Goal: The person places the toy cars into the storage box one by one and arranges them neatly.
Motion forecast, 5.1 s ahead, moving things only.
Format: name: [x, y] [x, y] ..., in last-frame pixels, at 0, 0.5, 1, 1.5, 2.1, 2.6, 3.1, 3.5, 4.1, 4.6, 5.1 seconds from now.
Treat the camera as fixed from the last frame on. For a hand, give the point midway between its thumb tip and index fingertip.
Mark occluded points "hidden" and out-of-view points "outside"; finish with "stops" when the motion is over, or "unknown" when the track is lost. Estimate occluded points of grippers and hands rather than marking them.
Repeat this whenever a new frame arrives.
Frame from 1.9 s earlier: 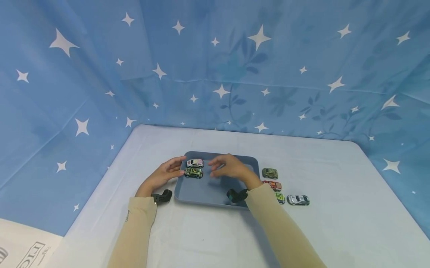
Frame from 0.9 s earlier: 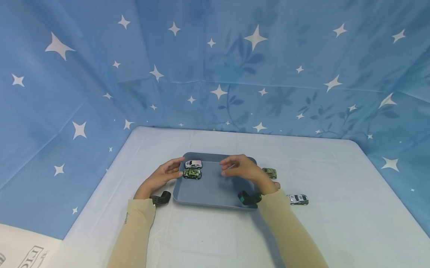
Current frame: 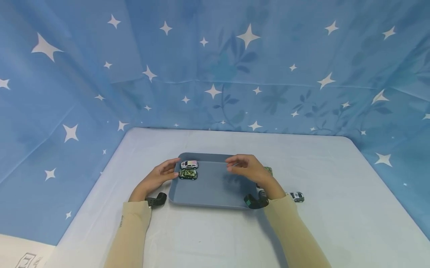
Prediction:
right hand: [231, 166] [237, 168] [244, 171] [255, 171] [267, 171] [283, 168] [293, 173] [296, 177] [297, 182] [297, 190] [298, 196]

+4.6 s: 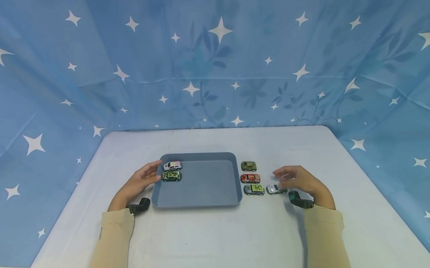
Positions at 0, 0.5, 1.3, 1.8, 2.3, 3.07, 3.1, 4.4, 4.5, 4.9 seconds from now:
white and silver toy car: [277, 189] [276, 188] [276, 185] [274, 180] [266, 178] [255, 175] [254, 175] [236, 179] [235, 180] [229, 180]
right hand: [280, 182] [280, 189] [280, 187] [276, 183] [270, 180] [260, 178] [259, 178] [241, 181] [240, 181] [233, 181]

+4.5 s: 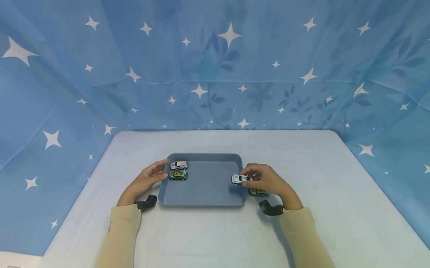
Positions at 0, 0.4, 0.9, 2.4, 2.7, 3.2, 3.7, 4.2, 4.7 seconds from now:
white and silver toy car: [241, 179] [235, 179] [229, 179] [201, 187] [197, 187] [190, 186] [183, 186] [178, 187] [175, 187]
right hand: [245, 182] [239, 182] [233, 182] [204, 189] [199, 188] [192, 187] [185, 187] [180, 187] [178, 187]

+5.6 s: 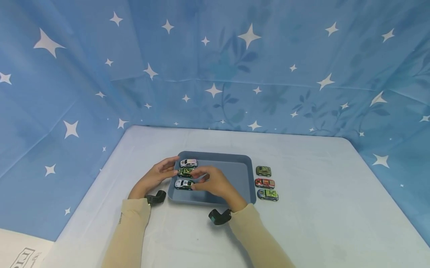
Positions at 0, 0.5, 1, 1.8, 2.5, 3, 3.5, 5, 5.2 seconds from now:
right hand: [194, 182] [205, 179] [218, 178] [236, 175] [251, 173] [260, 169] [266, 168] [269, 171] [270, 169]

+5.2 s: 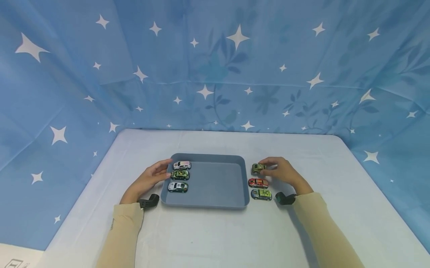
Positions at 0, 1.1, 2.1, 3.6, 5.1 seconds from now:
olive green toy car: [259, 169] [253, 165] [236, 163] [220, 163] [208, 164]
right hand: [263, 169] [255, 166] [240, 164] [225, 164] [212, 165]

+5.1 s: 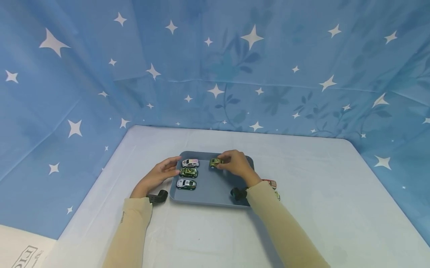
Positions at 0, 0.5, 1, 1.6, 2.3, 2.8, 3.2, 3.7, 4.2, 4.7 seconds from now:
right hand: [221, 164] [217, 164] [215, 165] [216, 163] [221, 163] [227, 163] [229, 166] [236, 168] [245, 169] [254, 170]

